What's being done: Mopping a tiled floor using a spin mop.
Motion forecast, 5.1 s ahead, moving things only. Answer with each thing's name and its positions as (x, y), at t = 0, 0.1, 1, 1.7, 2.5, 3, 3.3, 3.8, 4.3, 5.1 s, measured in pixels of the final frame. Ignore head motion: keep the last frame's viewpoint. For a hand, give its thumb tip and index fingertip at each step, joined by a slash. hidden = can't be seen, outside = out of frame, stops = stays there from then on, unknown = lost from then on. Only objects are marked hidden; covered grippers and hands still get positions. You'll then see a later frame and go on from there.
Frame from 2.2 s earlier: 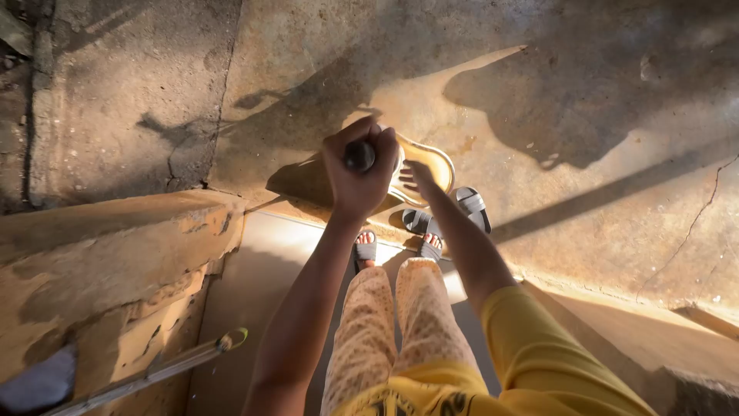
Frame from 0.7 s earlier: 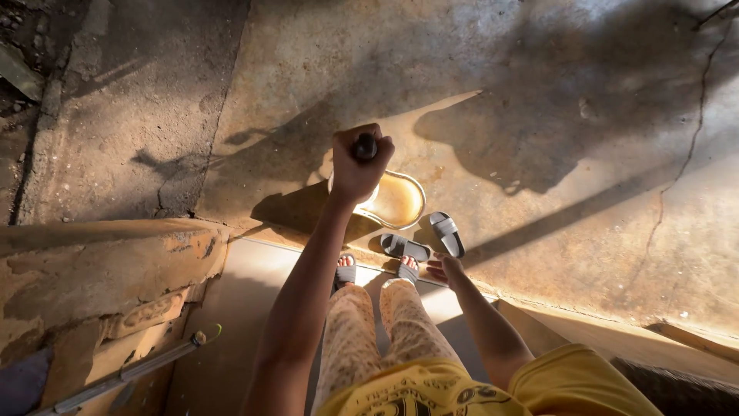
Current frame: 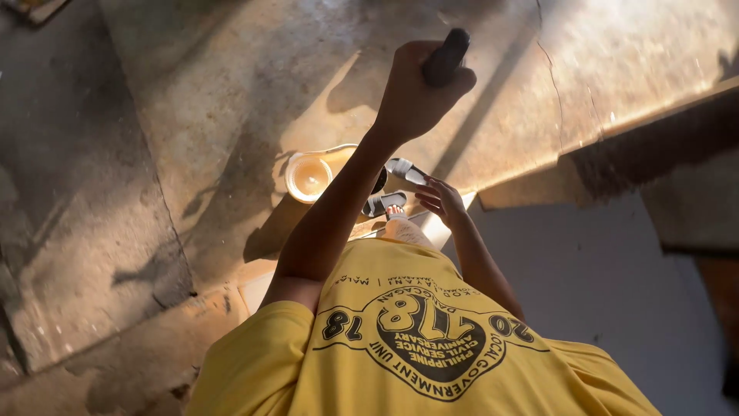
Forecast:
spin mop with black handle and round head: (436, 72) (484, 104) outside outside outside outside outside outside outside outside
left hand: (467, 73)/(440, 85) (513, 112)/(479, 117) outside outside outside outside outside outside outside outside
right hand: (433, 181)/(425, 178) (443, 203)/(435, 198) outside outside outside outside outside outside outside outside

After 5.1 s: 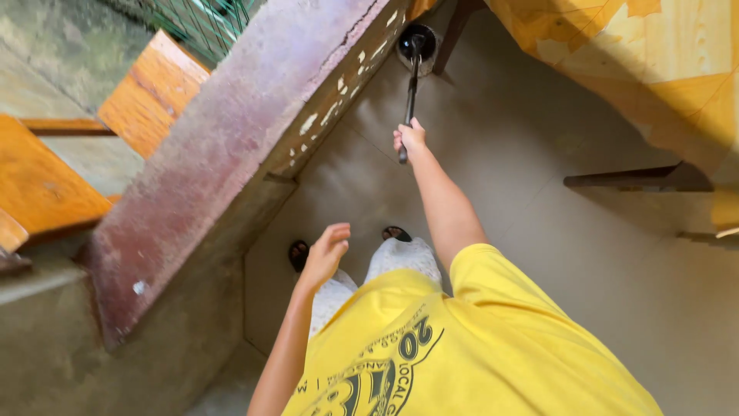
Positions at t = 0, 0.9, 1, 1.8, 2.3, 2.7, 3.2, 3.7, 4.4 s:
spin mop with black handle and round head: (413, 86) (301, 213) (303, 199) (369, 148) (338, 250) (364, 177) (382, 187) (375, 273) (424, 154)
left hand: (345, 244)/(346, 227) (256, 275)/(268, 261) (247, 271)/(261, 255) (237, 269)/(250, 254) (252, 272)/(268, 260) (237, 267)/(251, 254) (252, 276)/(265, 263) (267, 276)/(282, 266) (260, 278)/(272, 264)
right hand: (400, 125)/(403, 123) (284, 271)/(302, 254) (285, 253)/(308, 240) (363, 204)/(376, 191) (326, 326)/(348, 307) (351, 231)/(366, 218) (374, 247)/(386, 236) (363, 346)/(378, 330) (408, 199)/(420, 191)

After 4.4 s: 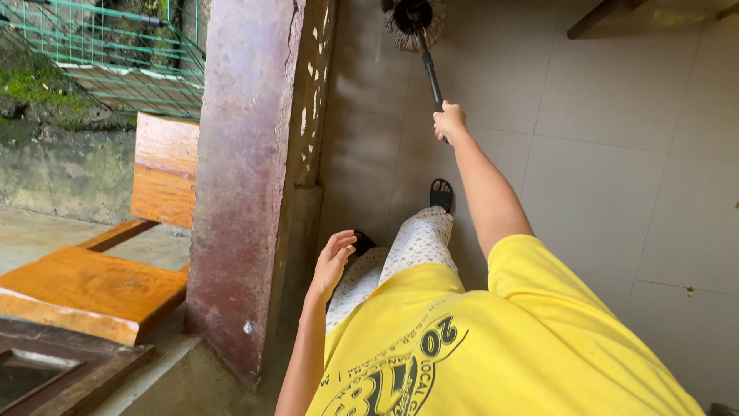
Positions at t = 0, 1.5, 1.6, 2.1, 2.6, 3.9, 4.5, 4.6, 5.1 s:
spin mop with black handle and round head: (428, 62) (370, 140) (383, 161) (444, 257) (544, 265) (603, 258) (518, 170) (502, 148) (565, 167)
left hand: (349, 247)/(352, 232) (339, 289)/(341, 273) (352, 296)/(352, 280) (473, 328)/(469, 309) (488, 330)/(484, 313) (524, 309)/(522, 292) (478, 299)/(475, 283) (472, 295)/(469, 279) (557, 290)/(551, 273)
right hand: (437, 114)/(444, 101) (396, 196)/(397, 185) (417, 218)/(417, 204) (518, 287)/(507, 266) (644, 313)/(628, 287) (689, 324)/(677, 302) (564, 219)/(560, 210) (540, 195)/(536, 183) (611, 215)/(603, 201)

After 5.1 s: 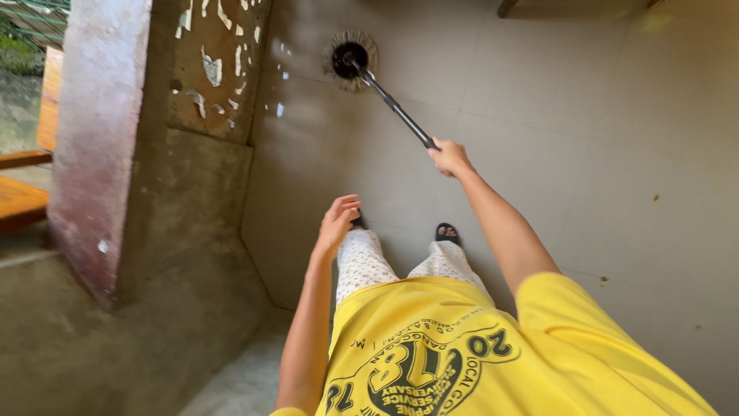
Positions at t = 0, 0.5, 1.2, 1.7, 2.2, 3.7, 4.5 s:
spin mop with black handle and round head: (389, 101) (518, 177) (434, 58) outside (561, 42) (530, 14) outside
left hand: (352, 211)/(355, 198) (463, 228)/(465, 214) (435, 194)/(435, 186) (417, 142)/(417, 133) (491, 95)/(491, 84) (451, 94)/(452, 88) (450, 96)/(450, 91)
right hand: (432, 152)/(431, 140) (582, 248)/(579, 222) (473, 107)/(473, 90) (458, 34)/(456, 16) (650, 87)/(640, 68) (586, 76)/(582, 59) (567, 32)/(570, 18)

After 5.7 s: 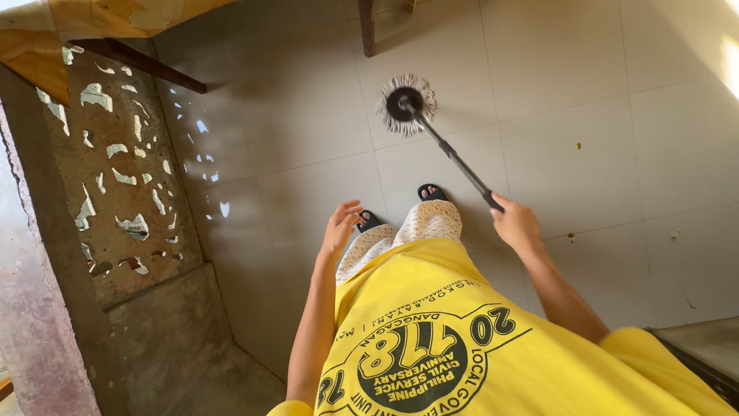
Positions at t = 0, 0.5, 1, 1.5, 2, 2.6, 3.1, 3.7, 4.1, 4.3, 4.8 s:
spin mop with black handle and round head: (447, 148) (423, 102) (436, 181) (355, 131) (331, 132) (502, 177) (384, 207) (339, 231) (464, 224) (479, 234) (347, 288)
left hand: (355, 214)/(357, 201) (340, 230)/(343, 217) (346, 221)/(349, 209) (335, 232)/(337, 221) (345, 264)/(340, 252) (466, 255)/(457, 244) (452, 293)/(441, 282) (438, 338)/(426, 327) (460, 294)/(448, 281) (468, 291)/(456, 278) (428, 345)/(417, 333)
right hand: (494, 211)/(494, 193) (454, 159)/(456, 139) (523, 240)/(506, 213) (432, 154)/(417, 134) (399, 156)/(381, 142) (626, 149)/(587, 146) (457, 179)/(434, 177) (403, 213)/(383, 207) (568, 191)/(536, 184) (575, 202)/(550, 195) (405, 264)/(391, 256)

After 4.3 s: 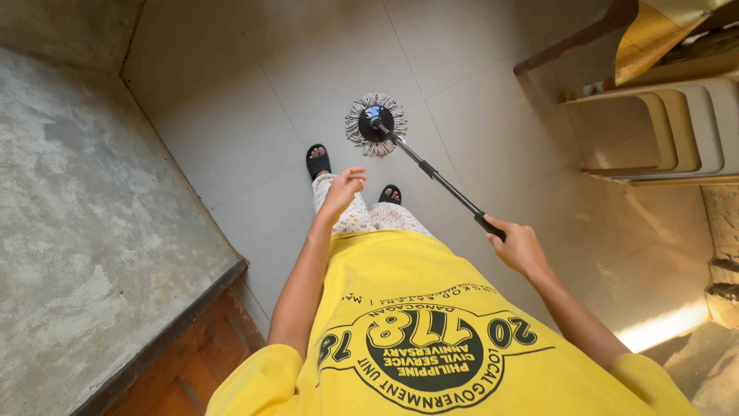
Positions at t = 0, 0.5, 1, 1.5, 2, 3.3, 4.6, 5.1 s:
spin mop with black handle and round head: (427, 169) (321, 47) outside outside outside (291, 107) (224, 50) (239, 115)
left hand: (359, 183)/(364, 171) (286, 158)/(292, 148) (175, 133)/(183, 126) (184, 84)/(195, 76) (145, 130)/(154, 123) (223, 177)/(229, 166) (158, 149)/(167, 139) (191, 162)/(201, 152)
right hand: (490, 236)/(487, 217) (370, 107)/(372, 91) (281, 8)/outside (287, 69)/(299, 50) (221, 25)/(223, 18) (359, 164)/(358, 139) (289, 114)/(285, 95) (303, 171)/(300, 151)

